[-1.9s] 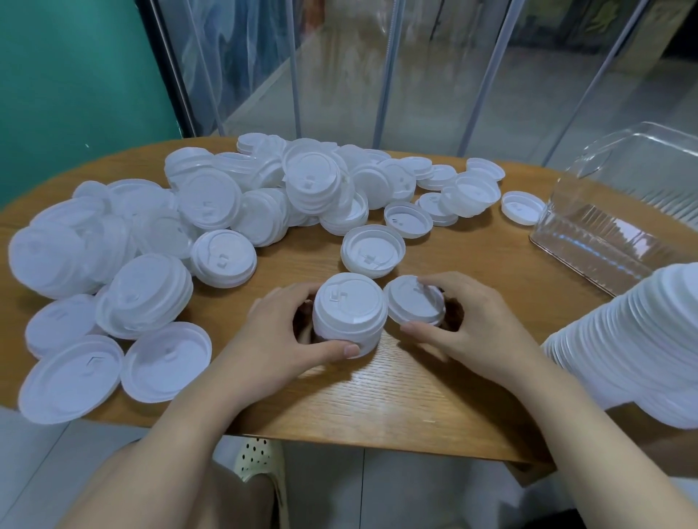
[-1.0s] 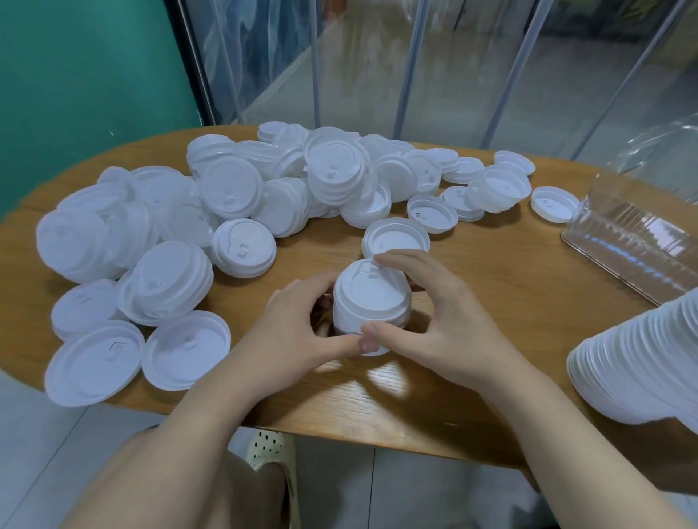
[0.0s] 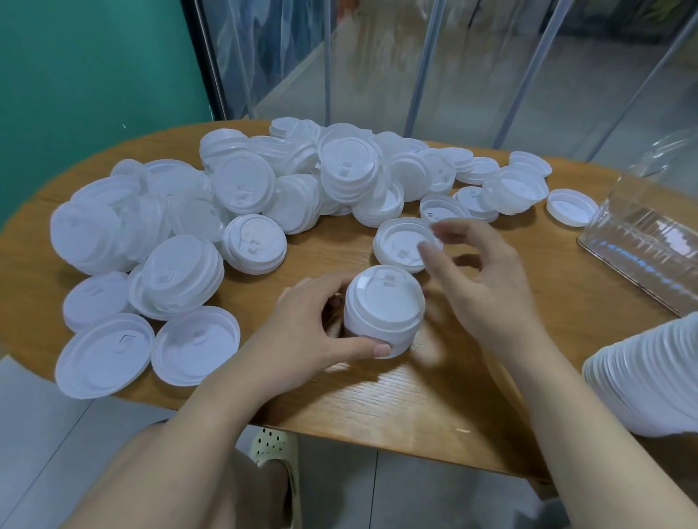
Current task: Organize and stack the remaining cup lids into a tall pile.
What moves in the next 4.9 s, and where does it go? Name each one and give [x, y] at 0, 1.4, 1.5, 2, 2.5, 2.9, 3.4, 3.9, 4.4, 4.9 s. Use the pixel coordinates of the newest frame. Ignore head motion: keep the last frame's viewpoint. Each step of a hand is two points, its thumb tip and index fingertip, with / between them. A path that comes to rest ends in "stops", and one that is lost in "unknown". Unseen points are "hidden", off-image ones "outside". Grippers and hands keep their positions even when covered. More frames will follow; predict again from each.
white plastic cup lid: [406, 243] [459, 283] [450, 289] [443, 301] [430, 263] [386, 292] stops
white plastic cup lid: hidden [403, 244] [403, 244] [403, 244] [403, 244] [403, 244] [403, 244] [401, 237] [437, 276] [447, 272]
right hand: [418, 247]/[428, 233] [480, 280]/[475, 261] [475, 290]/[468, 269] [435, 323]/[454, 266] [429, 284]/[439, 239] [378, 323]/[390, 265] [414, 256]/[416, 235] [397, 253]/[396, 232] [456, 244]/[450, 248] [430, 292]/[455, 247]

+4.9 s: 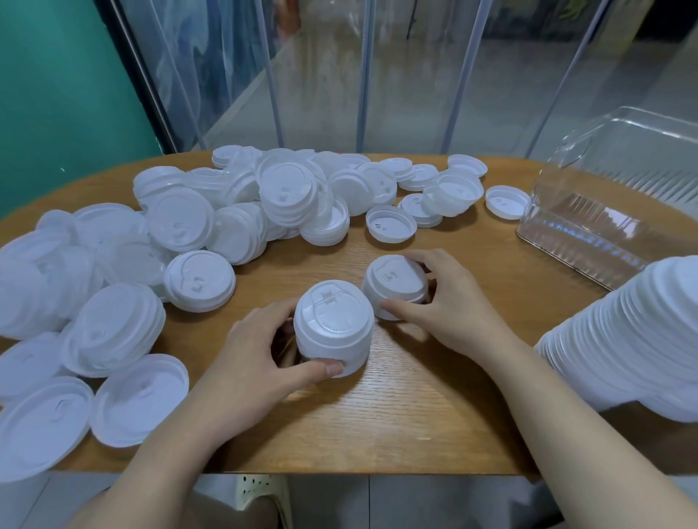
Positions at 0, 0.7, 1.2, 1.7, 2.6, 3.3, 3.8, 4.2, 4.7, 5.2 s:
white plastic cup lid: [396, 281] [348, 291] [334, 309] [336, 308] hidden hidden hidden hidden hidden hidden
white plastic cup lid: hidden [388, 299] [388, 299] [388, 299] [337, 299] [335, 305] [334, 305] [335, 303] [339, 307] [338, 310]
white plastic cup lid: [390, 225] [390, 225] [390, 225] [390, 225] [390, 225] [390, 225] [390, 225] [390, 225] [386, 226] [379, 260]
left hand: [341, 373]/[327, 301] [342, 368]/[327, 303] [343, 364]/[329, 305] [340, 367]/[327, 302] [340, 365]/[327, 312] [343, 361]/[330, 309] [342, 364]/[330, 313] [343, 378]/[304, 266] [348, 357]/[336, 274] [353, 368]/[329, 278]
right hand: [380, 304]/[401, 256] [339, 333]/[349, 265] [332, 354]/[333, 278] [375, 295]/[384, 251] [322, 324]/[335, 268] [316, 334]/[329, 275] [313, 335]/[325, 272] [372, 249]/[365, 237] [377, 250]/[383, 234] [395, 239]/[390, 231]

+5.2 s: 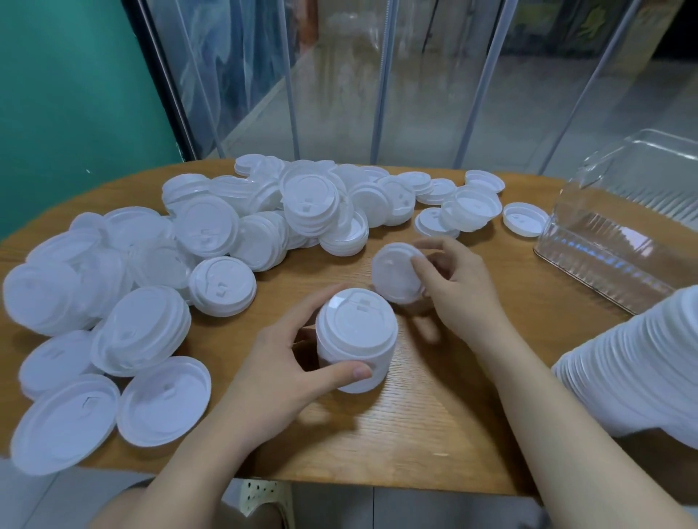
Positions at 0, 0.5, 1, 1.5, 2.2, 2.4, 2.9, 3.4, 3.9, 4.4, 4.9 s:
stack of white cup lids: [357, 339] [356, 340] [351, 346] [354, 345] [356, 337] [333, 327] [328, 326] [323, 332] [324, 336] [327, 325] [331, 324]
white plastic cup lid: [399, 273] [410, 294] [382, 297] [355, 318] [357, 316] [334, 305] [330, 306] hidden hidden hidden hidden
white plastic cup lid: [310, 197] [310, 197] [310, 197] [310, 197] [310, 197] [310, 197] [316, 192] [338, 272] [327, 304] [332, 302] [338, 302]
white plastic cup lid: hidden hidden hidden hidden hidden hidden hidden [286, 214] [286, 214] [286, 214] [311, 207]
left hand: [374, 379]/[351, 289] [365, 379]/[357, 301] [360, 371]/[355, 299] [363, 372]/[355, 299] [359, 383]/[350, 303] [346, 367]/[329, 295] [336, 368]/[320, 296] [339, 367]/[322, 299] [340, 368]/[322, 292] [339, 367]/[321, 292] [336, 366]/[322, 297]
right hand: [415, 253]/[410, 244] [405, 296]/[421, 268] [383, 317]/[391, 266] [351, 349]/[355, 284] [365, 305]/[370, 254] [338, 223]/[347, 190] [300, 211]/[318, 163] [327, 295]/[334, 244] [311, 328]/[318, 268] [323, 239]/[335, 211] [309, 235]/[311, 184]

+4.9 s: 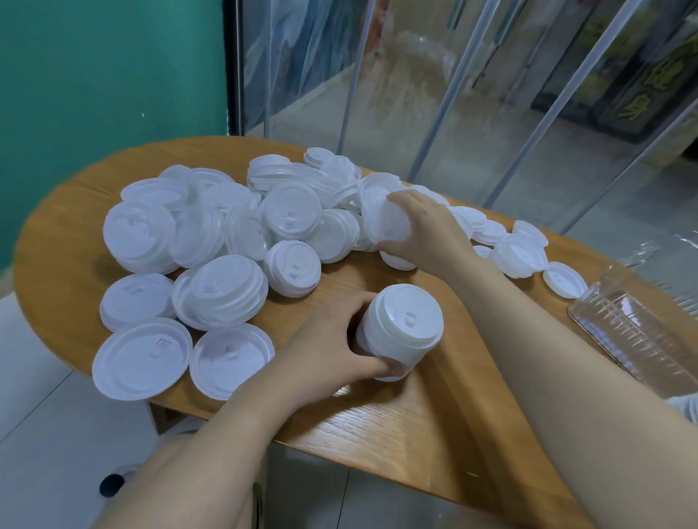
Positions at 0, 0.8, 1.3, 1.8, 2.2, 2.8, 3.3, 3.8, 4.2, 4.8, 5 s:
white plastic cup lid: [387, 218] [424, 306] [410, 311] [410, 311] [410, 312] [413, 310] [415, 309] hidden hidden hidden hidden
white plastic cup lid: hidden [402, 235] [402, 235] [402, 235] [402, 235] [410, 232] [419, 218] [423, 297] [417, 307] stops
left hand: [395, 371]/[394, 305] [403, 375]/[398, 304] [398, 373]/[400, 305] [416, 367]/[408, 290] [419, 361]/[411, 290] [406, 368]/[403, 294] [406, 371]/[403, 299] [406, 369]/[403, 303] [406, 370]/[407, 300] [420, 357]/[410, 291] [422, 355]/[409, 289]
right hand: [378, 243]/[390, 197] [416, 316]/[416, 278] [394, 330]/[405, 272] [396, 326]/[406, 272] [394, 327]/[406, 271] [394, 250]/[421, 205] [412, 229]/[425, 200] [418, 314]/[421, 267] [412, 329]/[409, 278] [408, 323]/[409, 277] [408, 324]/[410, 273]

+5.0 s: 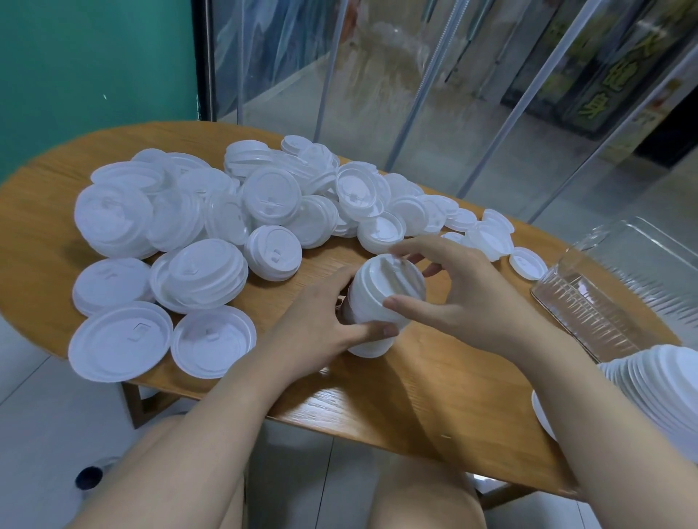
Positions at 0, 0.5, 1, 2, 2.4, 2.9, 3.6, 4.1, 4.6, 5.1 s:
white plastic cup lid: [357, 189] [357, 189] [359, 185] [440, 279] [459, 304] [456, 321] [394, 277] [395, 281] [396, 282] [389, 284]
right hand: [387, 301]/[388, 254] [389, 289]/[389, 241] [351, 199]/[369, 159] [426, 274]/[446, 254] [440, 312]/[464, 282] [434, 334]/[463, 291] [372, 308]/[393, 248] [377, 310]/[394, 255] [389, 303]/[398, 257] [377, 304]/[388, 257]

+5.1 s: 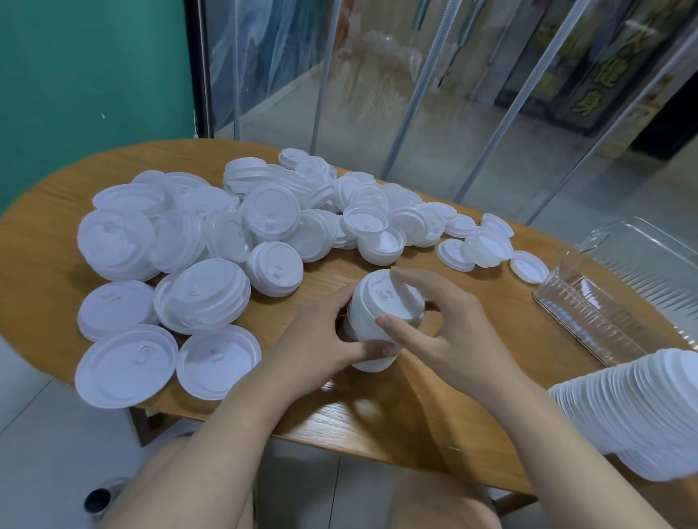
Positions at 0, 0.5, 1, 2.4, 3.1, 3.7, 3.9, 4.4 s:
stack of white cup lids: [380, 324] [383, 317] stops
white plastic cup lid: [365, 220] [365, 220] [396, 220] [458, 258] [394, 288] stops
white plastic cup lid: [381, 244] [381, 244] [381, 244] [381, 244] [381, 244] [381, 244] [380, 243] [395, 247]
right hand: [380, 318]/[389, 270] [383, 236]/[381, 220] [387, 217]/[383, 218] [449, 275]/[467, 255] [390, 317]/[400, 270] [408, 252]/[403, 231] [398, 259]/[396, 262] [398, 259]/[413, 257]

